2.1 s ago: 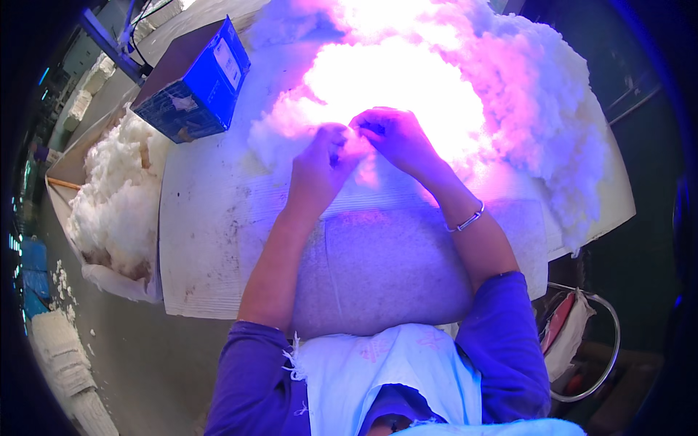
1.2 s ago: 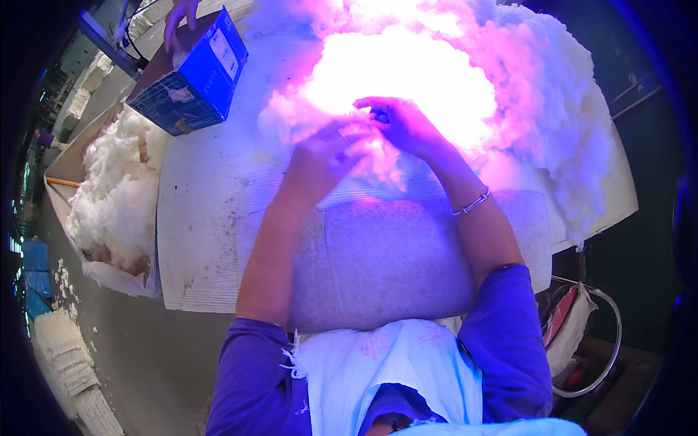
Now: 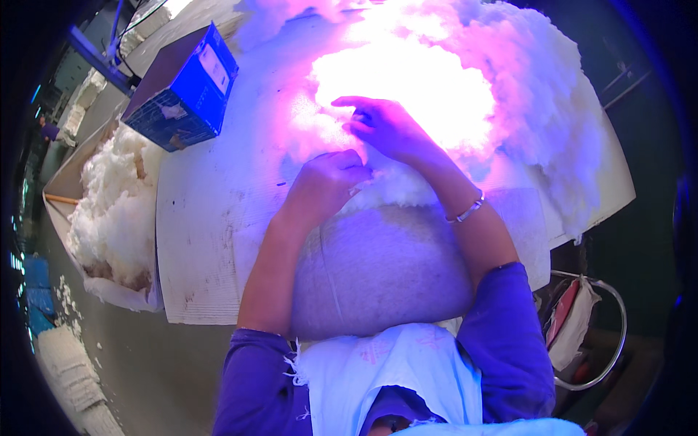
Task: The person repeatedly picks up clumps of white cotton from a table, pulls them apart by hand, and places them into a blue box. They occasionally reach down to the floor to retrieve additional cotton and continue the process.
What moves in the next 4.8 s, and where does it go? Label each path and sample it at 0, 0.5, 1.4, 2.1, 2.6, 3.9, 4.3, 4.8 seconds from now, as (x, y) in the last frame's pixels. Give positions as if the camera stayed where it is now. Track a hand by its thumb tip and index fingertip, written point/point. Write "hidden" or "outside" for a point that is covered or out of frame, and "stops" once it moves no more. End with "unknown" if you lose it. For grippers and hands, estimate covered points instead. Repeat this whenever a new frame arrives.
fluffy white cotton clump: (344, 153) (349, 166) (343, 157) (326, 153) (299, 121) (318, 147) (315, 150) (344, 159)
small cotton tuft: hidden (354, 133) (172, 50) hidden hidden hidden hidden hidden
left hand: (366, 184)/(366, 173) (348, 159)/(335, 140) (351, 148)/(340, 141) (293, 154)/(294, 132) (289, 147)/(284, 125) (302, 133)/(297, 124) (301, 128)/(299, 127) (344, 156)/(324, 136)
right hand: (352, 124)/(341, 110) (349, 139)/(347, 136) (168, 29)/(175, 26) (397, 118)/(388, 95) (314, 121)/(321, 94) (341, 109)/(336, 95) (329, 131)/(326, 124) (351, 74)/(346, 67)

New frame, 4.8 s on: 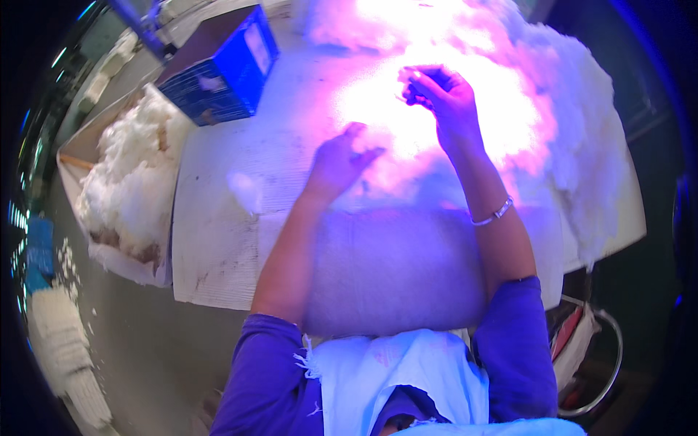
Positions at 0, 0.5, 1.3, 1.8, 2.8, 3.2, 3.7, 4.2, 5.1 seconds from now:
fluffy white cotton clump: (382, 158) (399, 147) (394, 101) (405, 95) (366, 110) (350, 117) (354, 131) (373, 147) (384, 142)
small white cotton wad: (244, 191) (190, 281) (190, 281) (190, 281) hidden hidden hidden hidden hidden
left hand: (383, 155)/(363, 132) (410, 156)/(402, 141) (410, 221)/(402, 212) (401, 205)/(392, 195) (369, 130)/(357, 121) (342, 112)/(338, 103) (335, 112)/(306, 90) (343, 142)/(346, 125) (371, 142)/(370, 128)
right hand: (407, 74)/(401, 67) (193, 69)/(179, 66) (187, 297)/(183, 298) (176, 268)/(166, 266) (145, 148)/(146, 147) (352, 116)/(357, 93) (389, 124)/(392, 91) (462, 100)/(476, 82) outside

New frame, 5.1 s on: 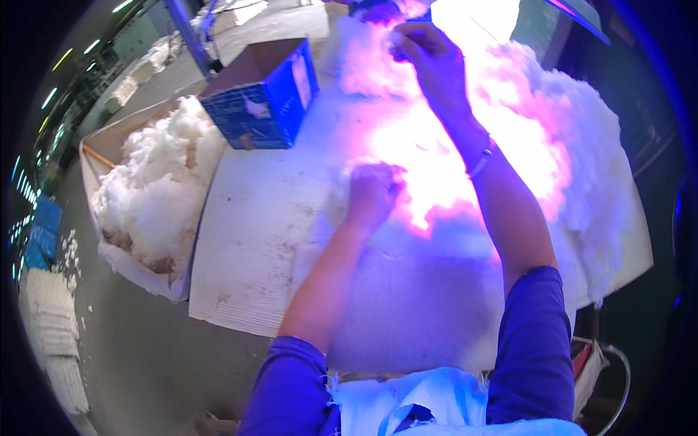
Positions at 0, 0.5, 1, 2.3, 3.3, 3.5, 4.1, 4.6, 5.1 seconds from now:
fluffy white cotton clump: (414, 185) (411, 184) (386, 181) (404, 185) (409, 188) (424, 181) (412, 195) (422, 189) (415, 203)
left hand: (403, 185)/(402, 171) (395, 181)/(396, 165) (440, 204)/(442, 175) (402, 193)/(398, 174) (394, 190)/(386, 181) (416, 189)/(412, 163) (411, 215)/(405, 199) (399, 188)/(408, 160) (396, 213)/(409, 195)
right hand: (398, 43)/(393, 35) (308, 32)/(301, 38) (461, 158)/(461, 155) (440, 167)/(435, 169) (498, 141)/(496, 142) (483, 174)/(484, 171) (502, 158)/(502, 154) (464, 173)/(461, 167) (471, 152)/(474, 143)

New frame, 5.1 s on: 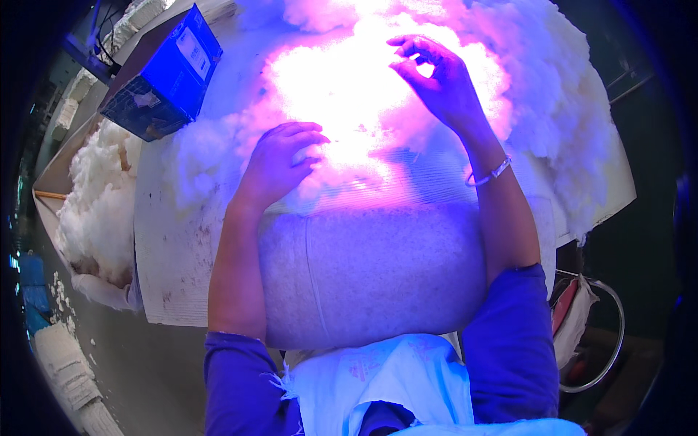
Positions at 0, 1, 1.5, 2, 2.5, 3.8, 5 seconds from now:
fluffy white cotton clump: (333, 147) (316, 139) (315, 143) (314, 143) (276, 130) (296, 133) (310, 152)
left hand: (312, 163)/(323, 140) (304, 153)/(305, 123) (299, 130)/(300, 124) (308, 141)/(304, 132) (265, 119)/(267, 105) (257, 111)/(245, 85) (282, 105)/(300, 125)
right hand: (389, 75)/(392, 65) (326, 101)/(328, 99) (359, 82)/(342, 68) (344, 90)/(344, 73) (347, 84)/(331, 51) (339, 125)/(327, 111) (321, 140)/(303, 127)

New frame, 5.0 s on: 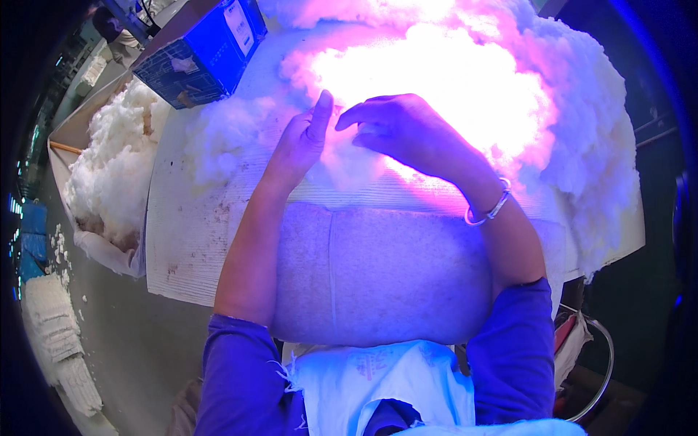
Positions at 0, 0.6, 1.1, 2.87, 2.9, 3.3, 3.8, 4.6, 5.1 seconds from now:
fluffy white cotton clump: (349, 147) (352, 135) (385, 119) (340, 143) (340, 143) (336, 145) (314, 118) (350, 131) (347, 141)
left hand: (329, 95)/(340, 118) (344, 149)/(333, 128) (348, 126)/(358, 87) (308, 152)/(324, 148) (309, 151)/(328, 145) (321, 144)/(328, 128) (282, 112)/(301, 99) (353, 132)/(347, 100) (332, 121)/(338, 109)
right hand: (364, 137)/(348, 121) (403, 72)/(399, 68) (466, 86)/(461, 74) (360, 133)/(351, 118) (361, 131)/(354, 119) (407, 74)/(400, 65) (409, 94)/(397, 54) (371, 105)/(363, 79) (370, 104)/(363, 95)

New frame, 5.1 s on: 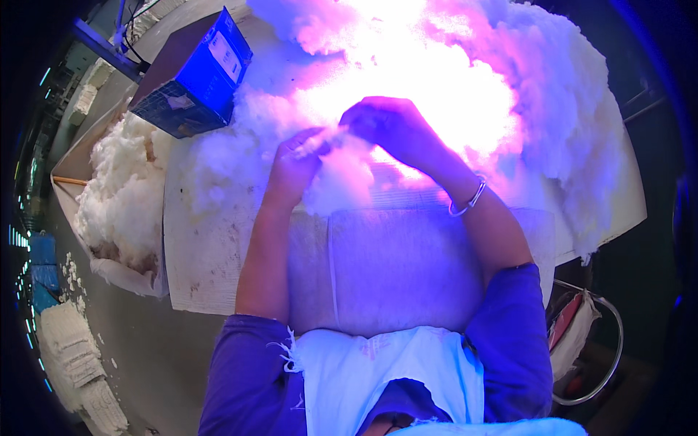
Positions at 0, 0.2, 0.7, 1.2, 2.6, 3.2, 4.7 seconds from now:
fluffy white cotton clump: (338, 158) (316, 161) (318, 157) (322, 154) (301, 145) (336, 139) (340, 135)
left hand: (323, 141)/(327, 128) (294, 134)/(298, 121) (307, 134)/(306, 117) (307, 133)/(302, 125) (279, 136)/(284, 121) (320, 159)/(320, 134) (334, 143)/(327, 121)
right hand: (353, 124)/(346, 117) (399, 74)/(395, 67) (339, 155)/(325, 144) (416, 63)/(415, 55) (350, 141)/(336, 118) (370, 118)/(370, 108) (354, 119)/(343, 106)

